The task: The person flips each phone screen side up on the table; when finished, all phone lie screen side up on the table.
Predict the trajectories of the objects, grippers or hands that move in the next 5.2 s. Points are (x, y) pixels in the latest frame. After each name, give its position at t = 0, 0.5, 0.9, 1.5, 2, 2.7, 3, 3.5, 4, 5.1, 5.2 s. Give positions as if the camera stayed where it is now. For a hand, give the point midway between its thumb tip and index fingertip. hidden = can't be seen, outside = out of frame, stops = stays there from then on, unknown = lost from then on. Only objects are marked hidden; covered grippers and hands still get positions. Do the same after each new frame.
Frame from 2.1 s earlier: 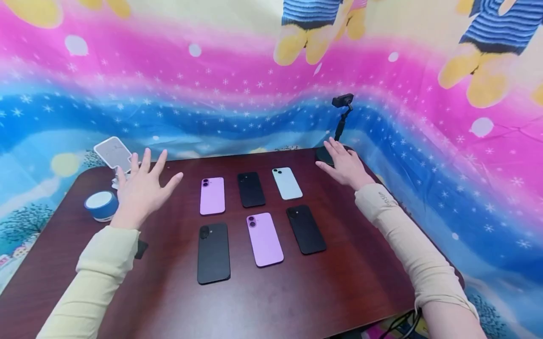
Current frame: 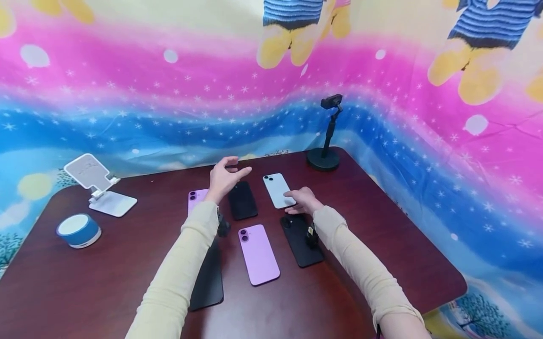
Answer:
left hand: (241, 163) (252, 177) (258, 180) (260, 179) (261, 179) (263, 177) (261, 176) (259, 177) (255, 174) (267, 171) (267, 171)

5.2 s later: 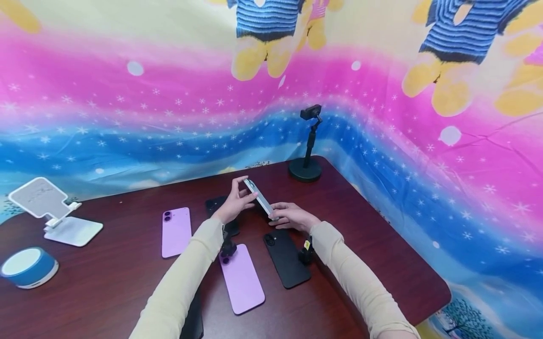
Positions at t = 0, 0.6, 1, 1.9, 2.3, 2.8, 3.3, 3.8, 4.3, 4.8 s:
left hand: (248, 184) (248, 181) (253, 180) (253, 182) (252, 183) (248, 190) (249, 193) (249, 197) (247, 200) (248, 202)
right hand: (265, 211) (264, 211) (263, 211) (264, 203) (266, 198) (268, 196) (270, 196) (271, 194) (270, 199) (269, 202)

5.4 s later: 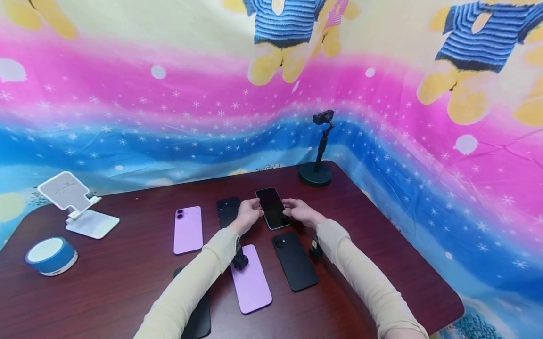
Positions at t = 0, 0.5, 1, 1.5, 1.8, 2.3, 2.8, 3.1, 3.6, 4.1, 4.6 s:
left hand: (258, 204) (257, 206) (259, 206) (259, 206) (258, 205) (241, 195) (217, 196) stops
right hand: (279, 205) (279, 206) (280, 206) (279, 205) (279, 205) (281, 199) (248, 224) (245, 233) (242, 231) stops

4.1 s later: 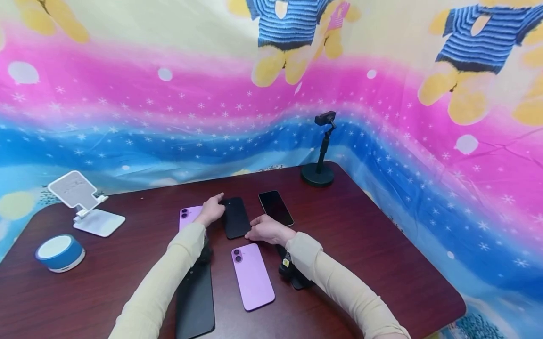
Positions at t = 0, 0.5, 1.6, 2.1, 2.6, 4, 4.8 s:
left hand: (219, 198) (220, 199) (218, 192) (217, 189) (227, 190) (229, 193) (225, 194)
right hand: (245, 230) (244, 230) (235, 229) (235, 231) (237, 229) (234, 223) (233, 203)

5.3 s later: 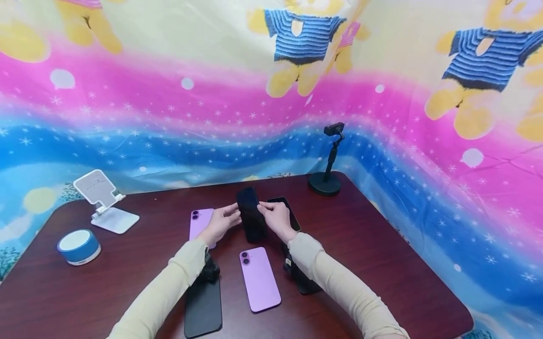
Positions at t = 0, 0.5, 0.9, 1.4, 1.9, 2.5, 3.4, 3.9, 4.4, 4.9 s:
black phone: (251, 215) (246, 216) (243, 217) (244, 220) stops
left hand: (236, 208) (228, 208) (225, 211) (227, 214) (227, 216) (229, 218) (229, 216) (213, 206) (194, 201) (185, 206)
right hand: (254, 203) (252, 205) (249, 206) (250, 211) (253, 216) (255, 216) (251, 215) (247, 212) (209, 235) (208, 242)

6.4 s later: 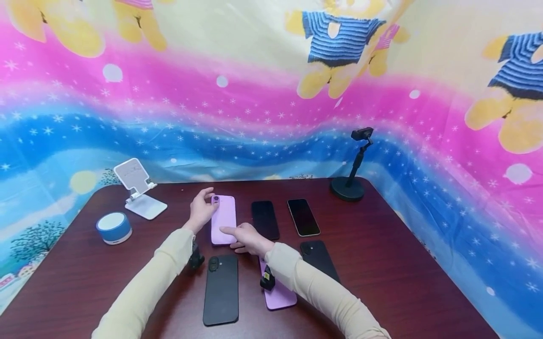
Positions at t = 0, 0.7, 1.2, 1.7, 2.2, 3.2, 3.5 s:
left hand: (211, 195) (223, 188) (224, 188) (223, 190) (226, 189) (225, 194) (221, 204)
right hand: (223, 231) (222, 231) (218, 238) (220, 236) (225, 225) (231, 205) (236, 205)

